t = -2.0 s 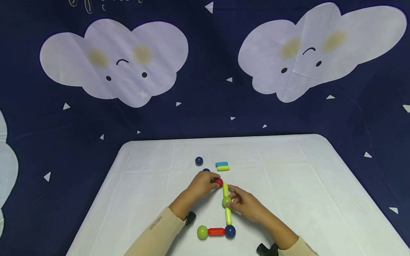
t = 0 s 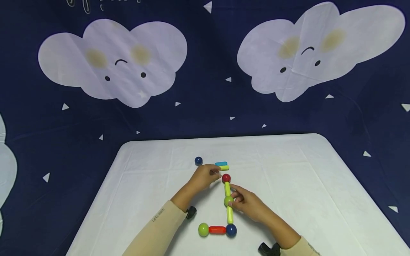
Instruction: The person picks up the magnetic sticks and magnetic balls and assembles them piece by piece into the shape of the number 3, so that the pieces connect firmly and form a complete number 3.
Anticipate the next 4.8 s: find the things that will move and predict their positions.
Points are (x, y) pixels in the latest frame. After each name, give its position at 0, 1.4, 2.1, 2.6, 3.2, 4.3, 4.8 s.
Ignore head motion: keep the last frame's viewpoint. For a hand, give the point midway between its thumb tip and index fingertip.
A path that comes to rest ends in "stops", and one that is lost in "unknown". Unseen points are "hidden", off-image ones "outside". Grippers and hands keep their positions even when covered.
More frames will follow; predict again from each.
yellow magnetic stick: (223, 168) (223, 168) (222, 169) (215, 177) stops
left hand: (221, 172) (218, 169) (218, 171) (211, 178) stops
right hand: (230, 194) (233, 192) (233, 192) (233, 191) (231, 191) (230, 190) (230, 181)

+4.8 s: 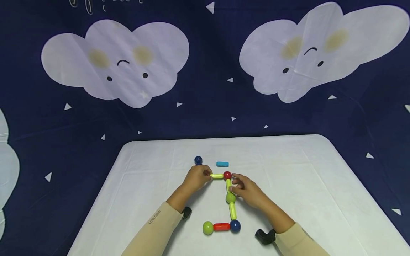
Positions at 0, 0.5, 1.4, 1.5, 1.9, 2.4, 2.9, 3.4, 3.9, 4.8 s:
dark blue magnetic ball: hidden hidden hidden hidden (200, 168) (200, 167) (201, 173) (205, 176) stops
left hand: (213, 177) (212, 177) (208, 168) (206, 166) (201, 164) (200, 167) (202, 172) (206, 177) (207, 176) (208, 174)
right hand: (232, 182) (229, 174) stops

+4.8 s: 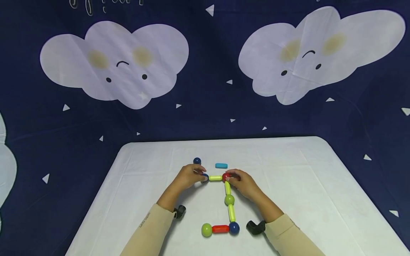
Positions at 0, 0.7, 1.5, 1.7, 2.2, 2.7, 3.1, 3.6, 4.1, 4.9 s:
light blue magnetic stick: (221, 166) (221, 166) (222, 166) (222, 166) (221, 166) (217, 168) (210, 170) (201, 173) (193, 181) (202, 194)
left hand: (207, 176) (212, 166) (219, 166) (219, 166) (218, 168) (213, 170) (206, 172) (197, 174) (189, 182) (198, 195)

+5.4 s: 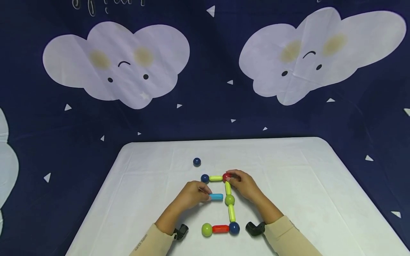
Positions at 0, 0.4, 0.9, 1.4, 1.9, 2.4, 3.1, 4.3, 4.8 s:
magnetic stick and ball assembly: (230, 201) (230, 197) (232, 193) (232, 193) (232, 193) (232, 193) (233, 191) (232, 189) (231, 186)
red magnetic ball: (226, 177) (227, 175) (228, 172) (229, 172) (228, 171) (228, 171) (228, 171) (228, 168) (229, 166)
yellow magnetic stick: (216, 178) (217, 176) (218, 173) (218, 173) (218, 173) (218, 173) (218, 173) (218, 169) (218, 167)
dark blue magnetic ball: (205, 178) (206, 176) (207, 174) (207, 173) (207, 173) (207, 173) (207, 173) (208, 169) (208, 166)
light blue magnetic stick: (216, 197) (219, 197) (221, 194) (222, 193) (222, 193) (221, 194) (220, 193) (221, 190) (220, 186)
dark blue magnetic ball: (197, 162) (197, 162) (197, 162) (197, 162) (197, 162) (197, 162) (197, 162) (196, 168) (198, 175)
left hand: (211, 198) (213, 198) (216, 195) (217, 194) (216, 195) (216, 195) (197, 171) (199, 168) (200, 175)
right hand: (228, 176) (229, 174) (229, 170) (232, 172) (234, 182) (231, 191) (231, 190) (231, 187) (230, 184)

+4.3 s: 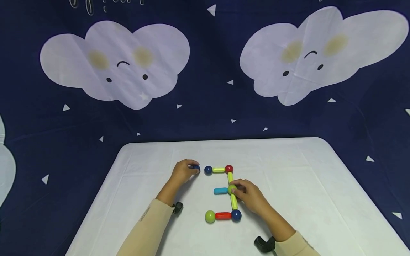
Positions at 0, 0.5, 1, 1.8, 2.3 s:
dark blue magnetic ball: (196, 169) (198, 176) (203, 186) (207, 188) (208, 188)
left hand: (199, 168) (200, 176) (205, 185) (209, 188) (209, 188)

